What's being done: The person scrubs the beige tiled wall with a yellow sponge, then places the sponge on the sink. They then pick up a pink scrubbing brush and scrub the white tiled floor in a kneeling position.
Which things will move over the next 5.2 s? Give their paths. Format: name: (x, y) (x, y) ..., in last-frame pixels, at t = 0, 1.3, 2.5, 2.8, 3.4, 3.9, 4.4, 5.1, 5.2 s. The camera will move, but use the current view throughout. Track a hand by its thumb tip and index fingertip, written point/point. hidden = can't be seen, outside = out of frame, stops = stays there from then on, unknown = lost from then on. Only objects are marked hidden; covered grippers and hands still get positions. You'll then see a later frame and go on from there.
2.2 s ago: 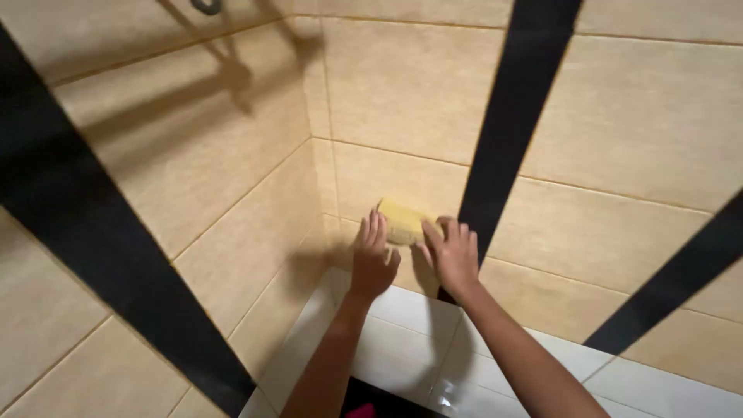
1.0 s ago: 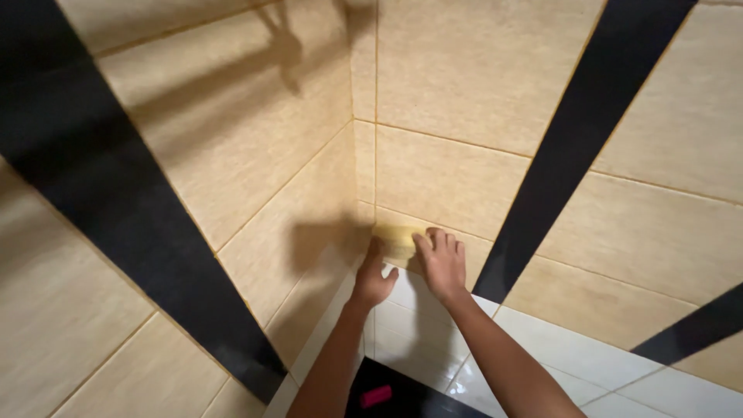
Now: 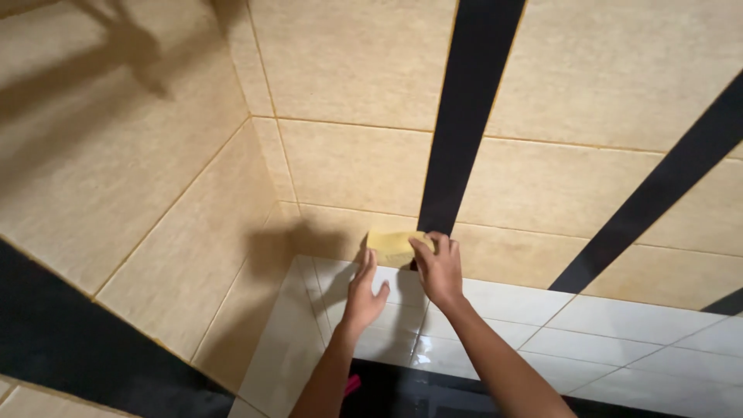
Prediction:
yellow sponge: (396, 245) (430, 261) (463, 275) (479, 229) (468, 274) (520, 172) (552, 204) (618, 174) (627, 165)
left hand: (386, 283)/(370, 248) (418, 288)/(407, 260) (452, 310)/(438, 270) (460, 265)/(448, 220) (456, 305)/(443, 266) (499, 206)/(486, 155) (534, 237)/(531, 190) (590, 214)/(584, 157) (600, 203)/(592, 145)
right hand: (418, 257)/(411, 241) (452, 273)/(447, 253) (483, 283)/(478, 267) (499, 244)/(500, 223) (485, 286)/(483, 268) (545, 188)/(550, 160) (566, 226)/(570, 201) (635, 187)/(651, 160) (640, 182)/(658, 151)

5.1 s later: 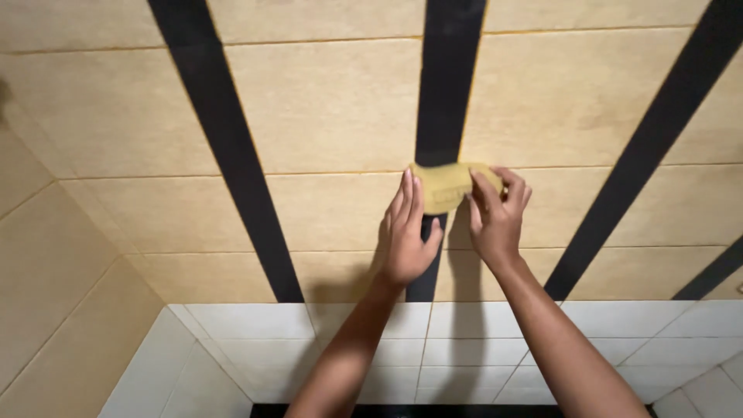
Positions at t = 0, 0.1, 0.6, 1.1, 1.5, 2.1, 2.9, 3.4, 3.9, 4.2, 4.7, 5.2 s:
yellow sponge: (450, 186) (454, 178) (455, 255) (482, 185) (459, 261) (415, 280) (218, 323) (130, 304) (96, 247) (38, 202) (101, 275) (85, 267)
left hand: (435, 223)/(415, 176) (441, 212)/(419, 165) (441, 287)/(430, 249) (464, 223)/(449, 176) (441, 290)/(437, 256) (405, 318)/(386, 276) (219, 371)/(167, 337) (143, 353)/(79, 322) (97, 288)/(26, 256) (58, 253)/outside (121, 317)/(63, 295) (109, 308)/(39, 289)
right hand: (472, 195)/(472, 171) (472, 190)/(473, 164) (473, 268)/(468, 248) (499, 199)/(504, 172) (474, 275)/(471, 255) (429, 299)/(430, 272) (248, 324)/(235, 300) (164, 320)/(138, 283) (127, 264)/(103, 226) (71, 226)/(38, 179) (127, 289)/(98, 262) (110, 273)/(95, 244)

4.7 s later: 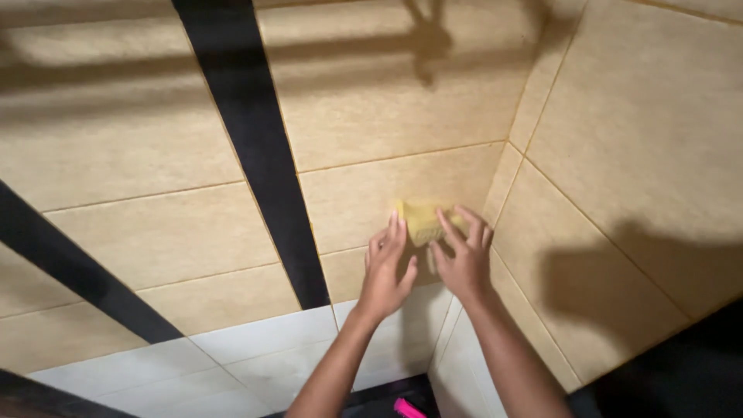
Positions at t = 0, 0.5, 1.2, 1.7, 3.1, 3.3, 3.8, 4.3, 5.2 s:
yellow sponge: (430, 222) (429, 212) (412, 266) (412, 250) (331, 192) (313, 188) (312, 278) (306, 262) (368, 276)
left hand: (412, 264)/(401, 219) (413, 254)/(396, 208) (398, 310)/(385, 269) (397, 291)/(384, 251) (321, 234)/(282, 186) (299, 227)/(259, 179) (302, 314)/(277, 277) (293, 300)/(265, 264) (358, 320)/(339, 280)
right hand: (432, 245)/(437, 211) (436, 228)/(449, 201) (420, 281)/(428, 261) (420, 264)/(430, 243) (347, 211)/(353, 180) (325, 206)/(332, 176) (327, 291)/(327, 268) (321, 275)/(321, 253) (386, 287)/(385, 266)

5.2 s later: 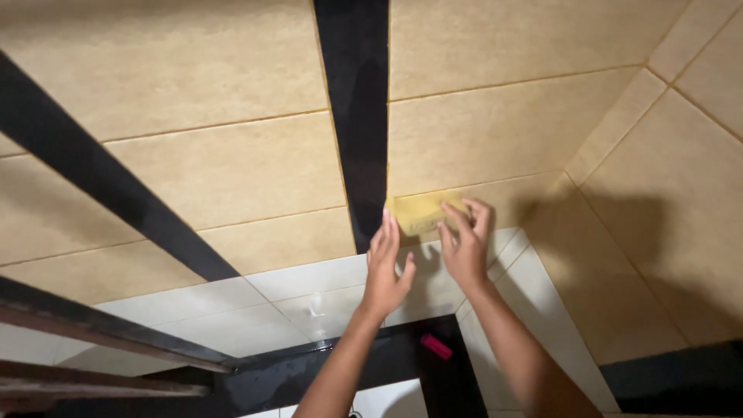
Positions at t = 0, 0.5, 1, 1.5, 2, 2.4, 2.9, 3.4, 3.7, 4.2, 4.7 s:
yellow sponge: (424, 212) (425, 213) (409, 209) (414, 239) (452, 300) outside outside outside hidden hidden hidden
left hand: (410, 258)/(392, 216) (410, 258)/(396, 215) (395, 260)/(386, 215) (389, 283)/(387, 237) (411, 326)/(417, 277) outside outside outside unknown
right hand: (442, 225)/(444, 203) (442, 226)/(446, 206) (430, 221)/(433, 202) (433, 251)/(443, 236) (459, 331)/(480, 306) outside outside unknown

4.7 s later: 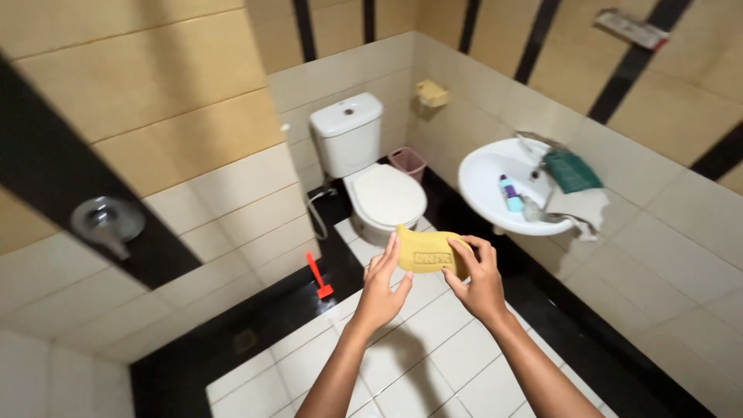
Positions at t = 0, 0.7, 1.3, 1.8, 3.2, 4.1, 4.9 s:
yellow sponge: (432, 252) (567, 241) (550, 213) (533, 180) (537, 136) (498, 122) (497, 124)
left hand: (410, 276)/(397, 236) (510, 272)/(505, 229) (504, 249)/(505, 209) (495, 229)/(502, 193) (501, 205)/(508, 177) (479, 183)/(483, 161) (467, 194)/(473, 171)
right hand: (446, 270)/(452, 239) (550, 276)/(565, 244) (541, 260)/(558, 231) (532, 242)/(551, 215) (529, 212)/(545, 191) (499, 184)/(509, 170) (490, 197)/(506, 177)

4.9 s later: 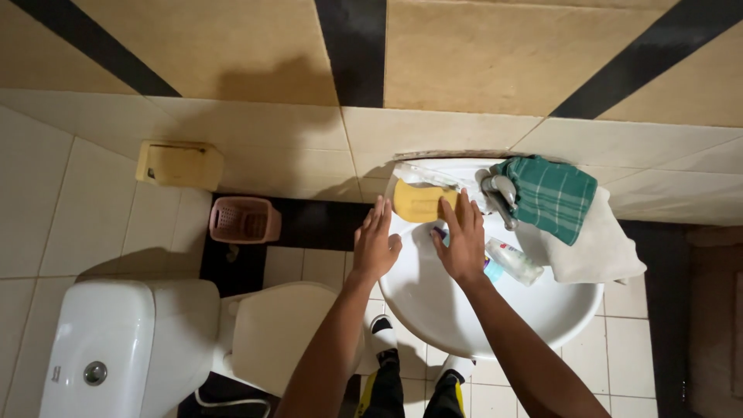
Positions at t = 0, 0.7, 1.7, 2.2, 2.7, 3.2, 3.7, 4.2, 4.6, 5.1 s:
yellow sponge: (425, 202) (452, 188) stops
left hand: (398, 238)/(386, 199) (378, 265)/(402, 242) (395, 268)/(406, 257) (391, 248)/(404, 244) (385, 244)/(401, 241) (394, 271)/(405, 260) (397, 265)/(407, 253) (393, 270)/(409, 243) (394, 266)/(401, 227) (421, 285)/(421, 240)
right hand: (436, 237)/(443, 199) (398, 286)/(415, 249) (409, 298)/(411, 261) (412, 304)/(408, 277) (410, 305)/(413, 267) (408, 304)/(411, 266) (412, 294)/(413, 259) (402, 283)/(426, 245) (443, 283)/(460, 239) (543, 307)/(570, 259)

